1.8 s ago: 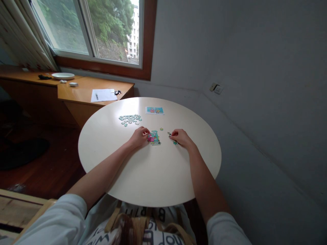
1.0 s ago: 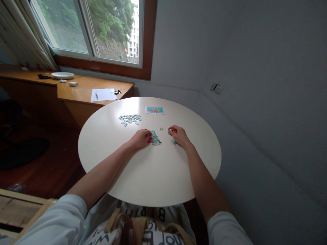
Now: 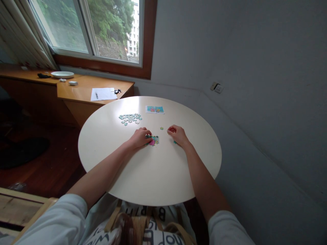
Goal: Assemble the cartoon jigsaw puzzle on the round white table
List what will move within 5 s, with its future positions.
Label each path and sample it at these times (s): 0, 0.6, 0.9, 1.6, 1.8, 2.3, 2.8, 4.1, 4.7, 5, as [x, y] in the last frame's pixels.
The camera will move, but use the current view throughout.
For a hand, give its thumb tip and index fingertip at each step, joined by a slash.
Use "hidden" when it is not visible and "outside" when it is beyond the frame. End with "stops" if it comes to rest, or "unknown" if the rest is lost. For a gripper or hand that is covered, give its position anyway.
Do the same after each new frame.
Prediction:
black and pale green puzzle piece: [169, 132] [165, 135] [163, 136] [160, 137] [159, 137] [158, 138] [158, 138] [159, 137] [160, 133] [159, 137]
right hand: [167, 131]/[168, 131] [164, 132]/[165, 132] [162, 133]/[164, 133] [160, 135]/[159, 134] [159, 136]/[159, 135] [158, 138]/[157, 137] [158, 138]/[157, 138] [158, 139]/[157, 136] [162, 134]/[159, 134] [163, 136]/[159, 138]

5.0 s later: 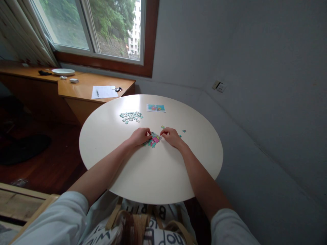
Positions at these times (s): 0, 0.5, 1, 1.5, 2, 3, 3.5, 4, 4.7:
left hand: [151, 136]/[150, 136] [151, 136]/[150, 136] [151, 136]/[150, 136] [151, 136]/[150, 136] [151, 136]/[150, 136] [150, 134]/[150, 134] [155, 141]/[156, 136] [148, 143]/[157, 135] [144, 132]/[147, 131]
right hand: [164, 135]/[160, 136] [163, 136]/[158, 138] [163, 135]/[159, 138] [163, 135]/[159, 137] [163, 135]/[159, 137] [156, 140]/[156, 136] [156, 139]/[157, 135] [158, 137]/[159, 136] [162, 133]/[159, 134]

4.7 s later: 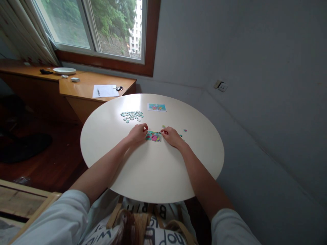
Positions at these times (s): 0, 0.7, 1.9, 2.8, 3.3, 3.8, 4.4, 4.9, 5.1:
black and pale green puzzle piece: [161, 133] [160, 139] [171, 130] stops
right hand: [162, 133]/[160, 133] [163, 138]/[160, 140] [177, 130]/[174, 131] [182, 135]/[181, 135] [179, 136]/[179, 136] [180, 136]/[180, 136] [188, 130]/[187, 129] [182, 132]/[183, 134] [179, 137]/[181, 137]

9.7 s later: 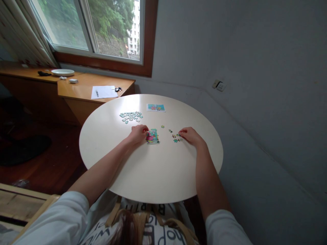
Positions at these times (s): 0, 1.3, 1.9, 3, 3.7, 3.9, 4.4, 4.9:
left hand: [145, 131]/[148, 132] [146, 129]/[149, 128] [154, 146]/[153, 130] [155, 140]/[157, 129] [155, 140]/[158, 130] [155, 136]/[156, 127] [147, 127]/[151, 127] [149, 133]/[152, 134]
right hand: [179, 134]/[178, 135] [183, 122]/[181, 121] [199, 121]/[202, 117] [184, 121]/[184, 120] [186, 123]/[184, 123] [186, 123]/[184, 123] [163, 122]/[161, 118] [165, 124]/[163, 121]

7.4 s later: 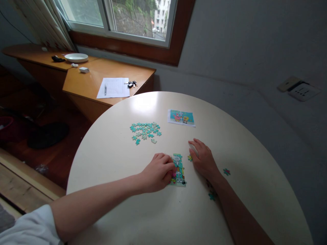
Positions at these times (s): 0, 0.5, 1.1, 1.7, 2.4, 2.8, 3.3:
right hand: [191, 149]/[188, 142] [203, 141]/[200, 138] [213, 141]/[214, 140] stops

